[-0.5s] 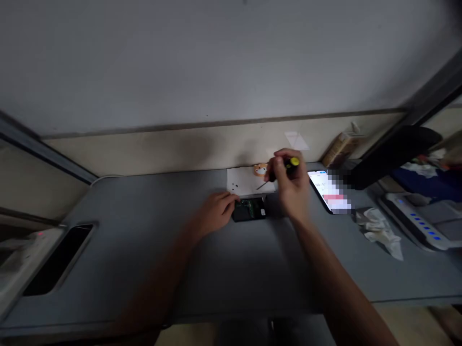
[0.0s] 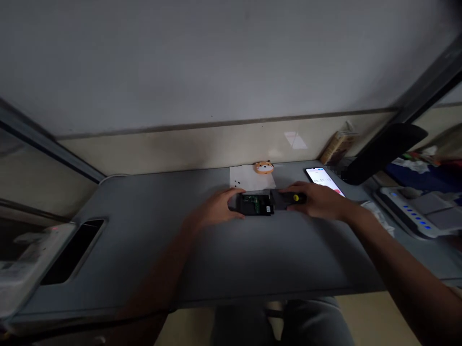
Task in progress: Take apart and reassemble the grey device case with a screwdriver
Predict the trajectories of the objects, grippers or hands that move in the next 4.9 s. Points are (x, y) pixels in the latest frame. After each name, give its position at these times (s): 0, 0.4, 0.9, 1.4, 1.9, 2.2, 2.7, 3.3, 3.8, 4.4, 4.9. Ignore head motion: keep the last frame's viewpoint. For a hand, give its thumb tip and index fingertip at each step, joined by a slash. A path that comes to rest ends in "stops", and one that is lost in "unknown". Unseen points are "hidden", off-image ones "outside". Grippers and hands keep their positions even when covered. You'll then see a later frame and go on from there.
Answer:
black and yellow screwdriver: (287, 200) (271, 206) (283, 178) (269, 178) (267, 179) (267, 179) (276, 178) (278, 182) stops
grey device case cover: (286, 199) (274, 205) (262, 202) (263, 200) (262, 196) (259, 192) (259, 190) hidden hidden hidden hidden
left hand: (243, 218)/(246, 194) (247, 219)/(250, 196) (251, 218)/(254, 196) (251, 218)/(253, 196) (250, 212)/(251, 197) (247, 203)/(249, 200) (243, 195)/(244, 200) (237, 195)/(243, 192) (242, 199)/(247, 197) stops
right hand: (285, 207)/(276, 194) (274, 217)/(262, 201) (293, 153)/(275, 173) (272, 167)/(265, 177) (269, 169)/(264, 179) (269, 170)/(263, 180) (283, 163)/(273, 176) (288, 161)/(278, 178) (286, 162)/(278, 179) stops

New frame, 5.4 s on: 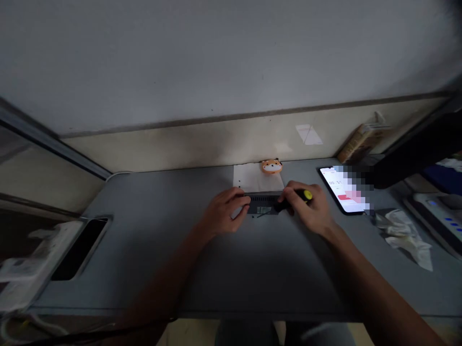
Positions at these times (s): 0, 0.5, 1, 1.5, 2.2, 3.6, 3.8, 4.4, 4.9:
black and yellow screwdriver: (286, 203) (287, 202) (309, 185) (301, 187) (279, 181) (298, 179) (299, 173) (288, 188) (284, 191)
left hand: (245, 205)/(250, 205) (248, 205)/(255, 203) (244, 205)/(252, 204) (254, 206)/(258, 206) (258, 213)/(273, 207) (251, 226)/(257, 194) (251, 214)/(252, 195) (236, 190)/(245, 189) (234, 195)/(245, 194)
right hand: (278, 187)/(282, 205) (282, 185)/(282, 204) (321, 161)/(309, 181) (310, 164)/(301, 183) (281, 172)/(275, 180) (316, 158)/(296, 175) (318, 158)/(297, 171) (297, 182)/(291, 187) (293, 184)/(286, 189)

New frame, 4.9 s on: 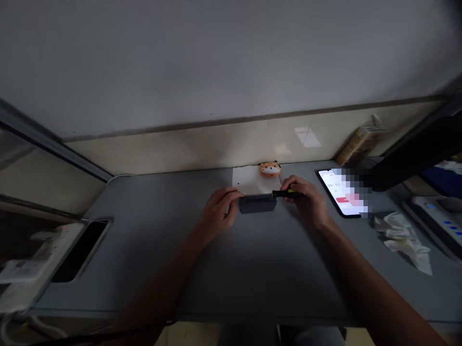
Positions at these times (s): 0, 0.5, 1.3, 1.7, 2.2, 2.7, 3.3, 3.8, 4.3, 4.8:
black and yellow screwdriver: (282, 193) (281, 194) (266, 187) (268, 186) (286, 179) (306, 186) (305, 188) (305, 189) (303, 188) (306, 184)
left hand: (233, 198)/(243, 197) (231, 198)/(242, 199) (230, 200)/(243, 202) (225, 199)/(241, 199) (253, 211)/(265, 198) (246, 210)/(271, 200) (250, 211)/(271, 195) (252, 213)/(268, 200) (250, 212)/(267, 197) (252, 215)/(266, 197)
right hand: (290, 187)/(283, 192) (288, 187)/(281, 191) (267, 186)/(260, 186) (271, 182)/(264, 184) (292, 170)/(286, 178) (313, 165)/(312, 182) (309, 168)/(311, 183) (308, 168)/(311, 184) (307, 167)/(310, 184) (313, 164)/(313, 181)

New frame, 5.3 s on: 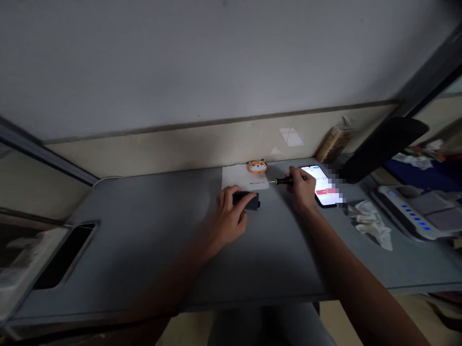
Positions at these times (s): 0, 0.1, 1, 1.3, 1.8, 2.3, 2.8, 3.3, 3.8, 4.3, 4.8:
black and yellow screwdriver: (283, 181) (283, 180) (286, 173) (286, 203) (277, 205) (257, 211) (273, 190) (281, 184) (285, 181) (283, 187) (279, 191)
grey device case body: (245, 201) (244, 201) (246, 203) (248, 206) (249, 206) (248, 207) (250, 206) (248, 207) (248, 207) (247, 216) (239, 214)
grey device case cover: hidden hidden (247, 200) (249, 203) (250, 203) (248, 203) (251, 203) (248, 202) (248, 202) (248, 212) (240, 212)
left hand: (238, 209)/(254, 195) (236, 209)/(253, 194) (239, 200)/(237, 193) (239, 200)/(239, 196) (238, 199)/(240, 196) (233, 196)/(241, 193) (242, 204)/(241, 210) (234, 178)/(234, 181) (235, 186)/(235, 183) (240, 206)/(250, 190) (234, 197)/(249, 198)
right hand: (288, 163)/(288, 177) (289, 162)/(289, 177) (287, 164)/(289, 170) (283, 190)/(288, 200) (275, 196)/(282, 205) (255, 202)/(259, 210) (283, 173)/(279, 184) (293, 173)/(289, 180) (297, 172)/(293, 178) (291, 173)/(291, 180) (286, 177)/(287, 186)

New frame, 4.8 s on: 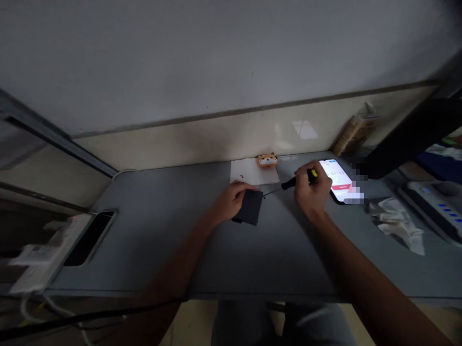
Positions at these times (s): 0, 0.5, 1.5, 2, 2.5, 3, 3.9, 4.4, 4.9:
black and yellow screwdriver: (290, 184) (289, 186) (293, 185) (303, 178) (323, 170) (305, 183) (298, 187) (304, 185) (275, 197)
grey device case body: (248, 208) (248, 207) (250, 208) (246, 207) (246, 207) (259, 208) (265, 204) (269, 203) (264, 203)
grey device case cover: (248, 206) (249, 205) (251, 206) (247, 204) (247, 204) (259, 205) (266, 201) (270, 200) (269, 198)
left hand: (242, 191)/(257, 192) (241, 191)/(256, 192) (264, 207)/(264, 202) (243, 180)/(244, 182) (229, 175)/(231, 174) (255, 195)/(252, 196) (260, 217)/(257, 195) (265, 216)/(261, 194) (265, 224)/(264, 192)
right hand: (298, 168)/(299, 178) (296, 170)/(298, 180) (303, 170)/(302, 179) (318, 160)/(310, 170) (344, 152)/(332, 164) (303, 169)/(308, 177) (295, 172)/(301, 179) (305, 170)/(308, 179) (274, 188)/(274, 197)

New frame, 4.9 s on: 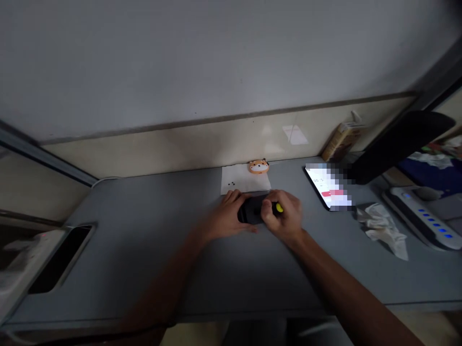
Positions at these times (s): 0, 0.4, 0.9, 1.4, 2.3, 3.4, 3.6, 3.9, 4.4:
black and yellow screwdriver: (266, 210) (284, 197) (279, 197) (275, 198) (277, 188) (270, 181) (274, 181) (271, 180) (271, 184)
grey device case body: (256, 211) (246, 209) (252, 208) stops
grey device case cover: (261, 208) (274, 205) (282, 205) stops
left hand: (258, 233)/(255, 200) (248, 227)/(249, 194) (252, 226)/(255, 197) (256, 221)/(258, 198) (258, 220)/(255, 211) stops
right hand: (266, 199)/(266, 209) (288, 183)/(292, 193) (280, 186)/(286, 194) (274, 186)/(279, 194) (284, 168)/(282, 177) (286, 157)/(275, 169) (282, 162)/(282, 175) (287, 156)/(278, 170) (290, 157)/(276, 173)

